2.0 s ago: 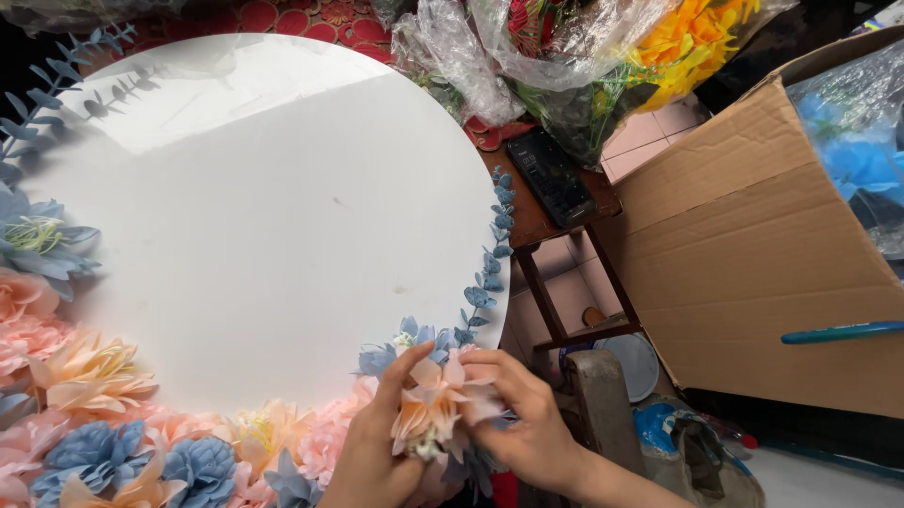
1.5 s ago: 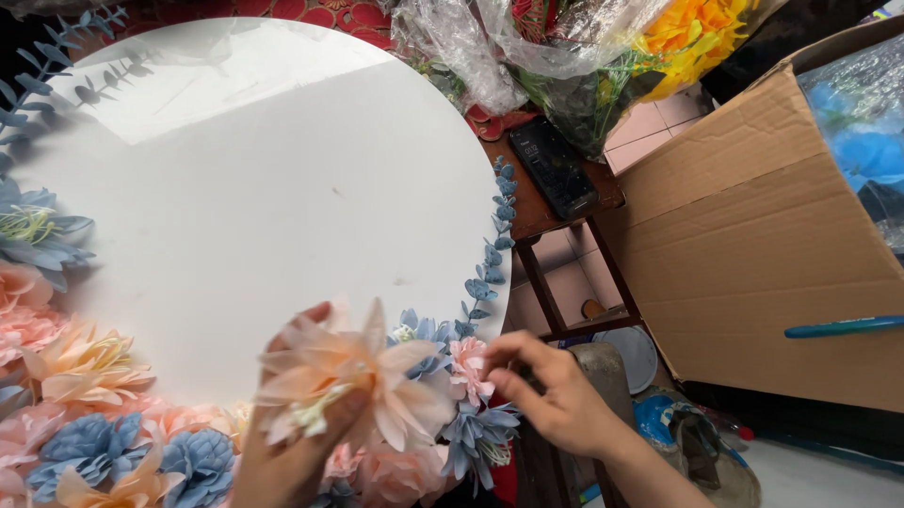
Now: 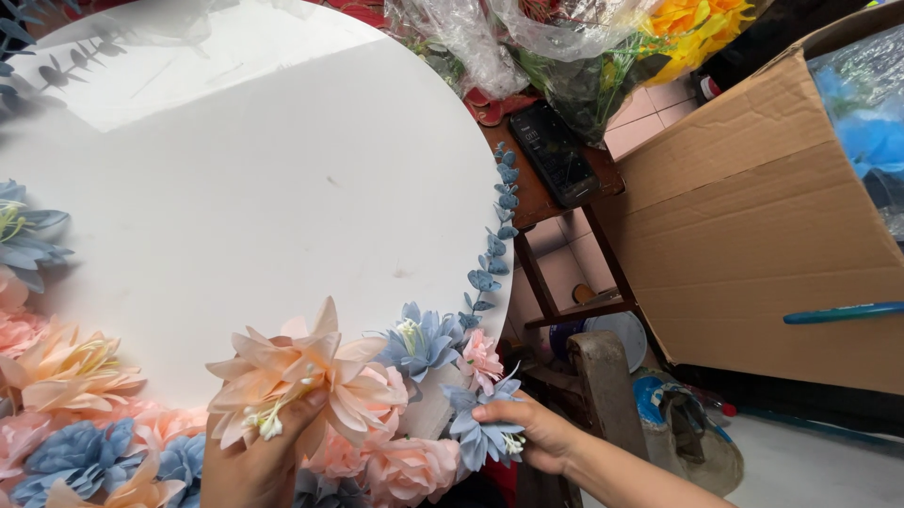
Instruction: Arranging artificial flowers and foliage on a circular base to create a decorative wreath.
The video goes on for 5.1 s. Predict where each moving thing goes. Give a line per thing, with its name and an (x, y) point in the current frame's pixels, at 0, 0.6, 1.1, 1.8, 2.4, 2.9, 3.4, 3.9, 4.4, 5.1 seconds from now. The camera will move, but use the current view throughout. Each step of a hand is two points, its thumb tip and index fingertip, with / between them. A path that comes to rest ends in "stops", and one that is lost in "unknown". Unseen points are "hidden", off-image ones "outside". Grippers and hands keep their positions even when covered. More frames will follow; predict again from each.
peach artificial lily: (299, 378) (302, 378) (313, 379) (310, 378) (310, 383) (283, 386) (345, 407) (437, 417) (439, 431) (461, 418)
blue artificial lily: (484, 422) (490, 430) (489, 431) (494, 426) (513, 411) stops
left hand: (315, 392)/(295, 348) (318, 387)/(302, 344) (326, 391)/(311, 348) (326, 389)/(310, 348) (309, 408)/(306, 358) (275, 399)/(264, 364) (347, 417)/(348, 355) (464, 459)/(475, 411) (477, 452)/(497, 449) (495, 441)/(457, 367)
right hand: (475, 417)/(468, 414) (485, 435)/(479, 428) (484, 420)/(472, 413) (503, 460)/(488, 377) (521, 354)/(513, 340) (466, 333)/(435, 321) (453, 338)/(439, 318) (461, 388)/(435, 354) (476, 417)/(421, 414) (477, 421)/(444, 384)

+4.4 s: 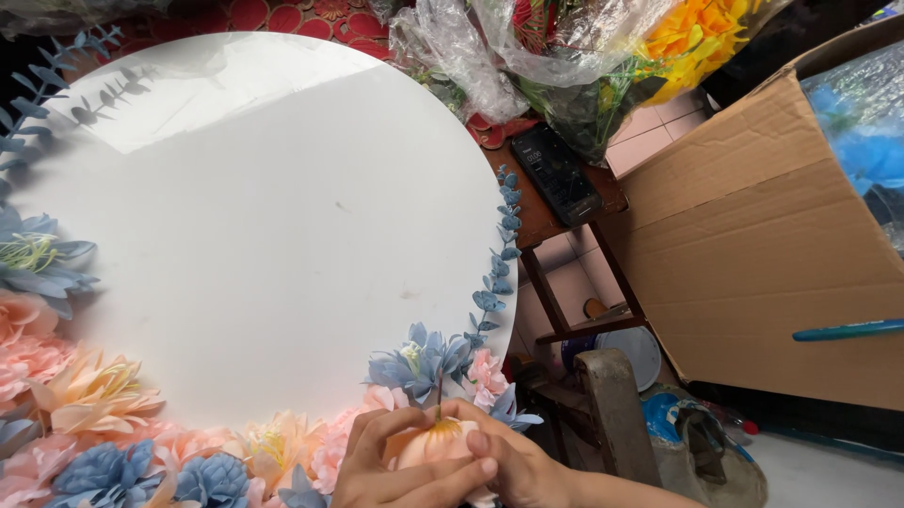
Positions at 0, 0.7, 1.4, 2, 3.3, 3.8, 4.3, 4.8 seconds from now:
peach artificial lily: (438, 443) (460, 431) (441, 431) (432, 432) (438, 434) (461, 408) (468, 405) (453, 406)
left hand: (475, 464)/(493, 461) (493, 453)/(456, 380) (467, 451)/(462, 401) (457, 468)/(462, 439) (446, 450)/(437, 427) (467, 424)/(455, 409) (501, 464)/(450, 355) (450, 440)/(444, 413)
right hand: (473, 429)/(423, 428) (475, 434)/(444, 397) (467, 457)/(454, 430) (514, 312)/(521, 299) (505, 310)/(518, 320) (505, 311)/(518, 321) (508, 312)/(521, 322) (464, 426)/(454, 405)

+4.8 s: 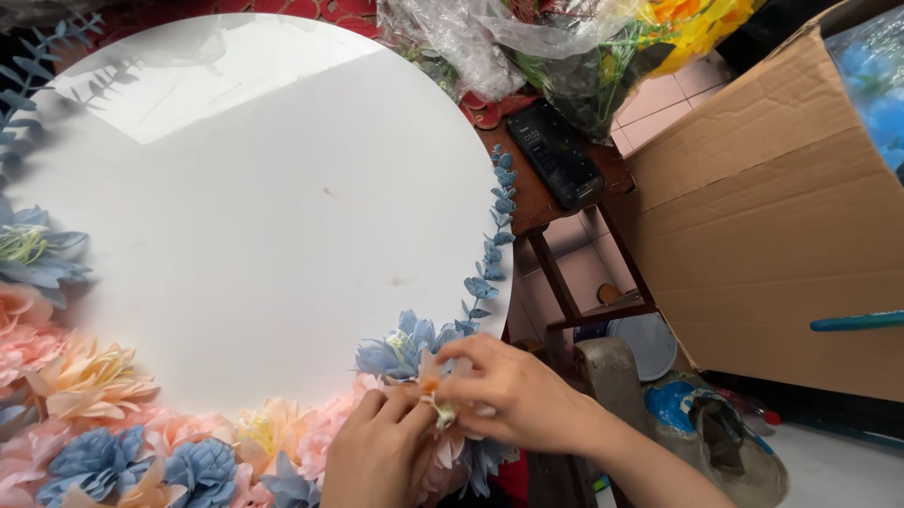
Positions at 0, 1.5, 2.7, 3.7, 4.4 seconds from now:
round white board with flower arrangement: (258, 237) (258, 237) (258, 237) (254, 308) (184, 406)
left hand: (440, 431)/(435, 404) (388, 457)/(381, 446) outside outside/(360, 481) outside
right hand: (448, 420)/(438, 398) (443, 499)/(448, 491) outside/(410, 489) outside outside

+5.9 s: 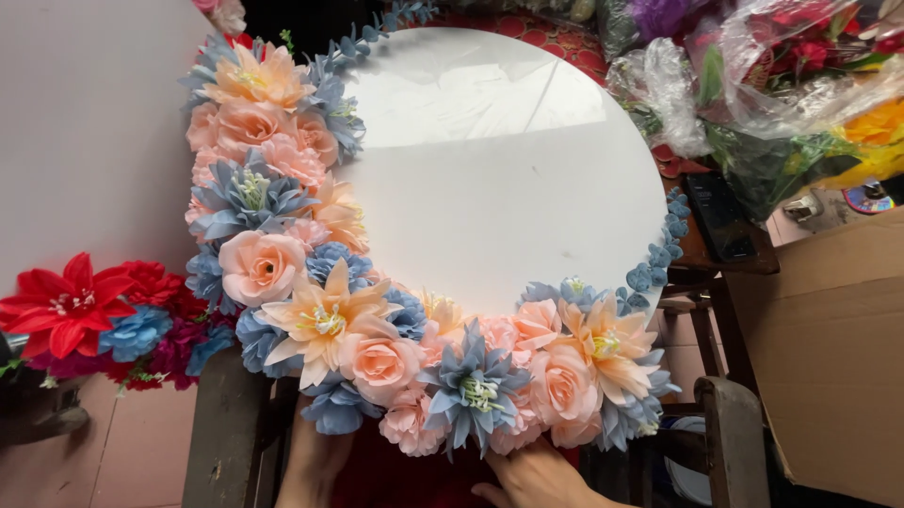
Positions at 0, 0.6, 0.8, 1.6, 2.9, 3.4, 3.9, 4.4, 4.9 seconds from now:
round white board with flower arrangement: (472, 209) (451, 191) (452, 183) (457, 179) (467, 176) (462, 170) stops
small blue artificial peony: (339, 405) (339, 405) (425, 394) (450, 400) (451, 382) (464, 377) (451, 413) (449, 406) (422, 412)
left hand: (340, 384)/(349, 366) (399, 389)/(398, 360) (384, 388)/(410, 371) (422, 410)/(417, 407) (417, 380)/(417, 357) (425, 387)/(436, 350) (416, 434)/(433, 413) (395, 407)/(424, 397) (389, 411)/(415, 391)
right hand: (479, 489)/(491, 447) (512, 428)/(520, 380) (522, 411)/(533, 369) (538, 416)/(567, 404) (465, 456)/(470, 445) (425, 421)/(424, 396) (513, 401)/(510, 393) (522, 400)/(514, 379) (432, 413)/(435, 397)

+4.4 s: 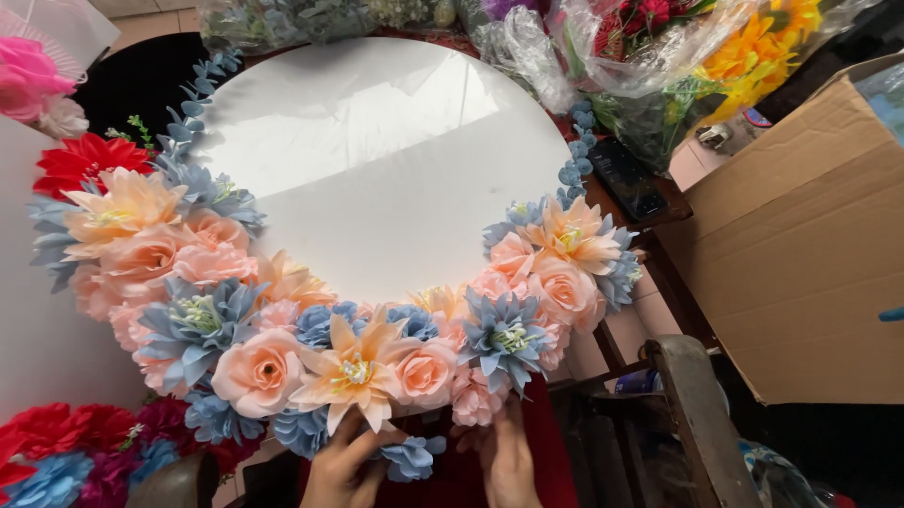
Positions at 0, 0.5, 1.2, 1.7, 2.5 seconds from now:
small blue artificial peony: (411, 457) (396, 462) (409, 432) (408, 422) (407, 419)
left hand: (375, 459)/(401, 440) (372, 462)/(392, 434) (388, 425)/(385, 403) (386, 414)/(360, 388) (302, 435)/(301, 425)
right hand: (503, 407)/(491, 388) (419, 447)/(419, 429) (422, 404)/(410, 395) (413, 413)/(398, 415) (479, 470)/(467, 452)

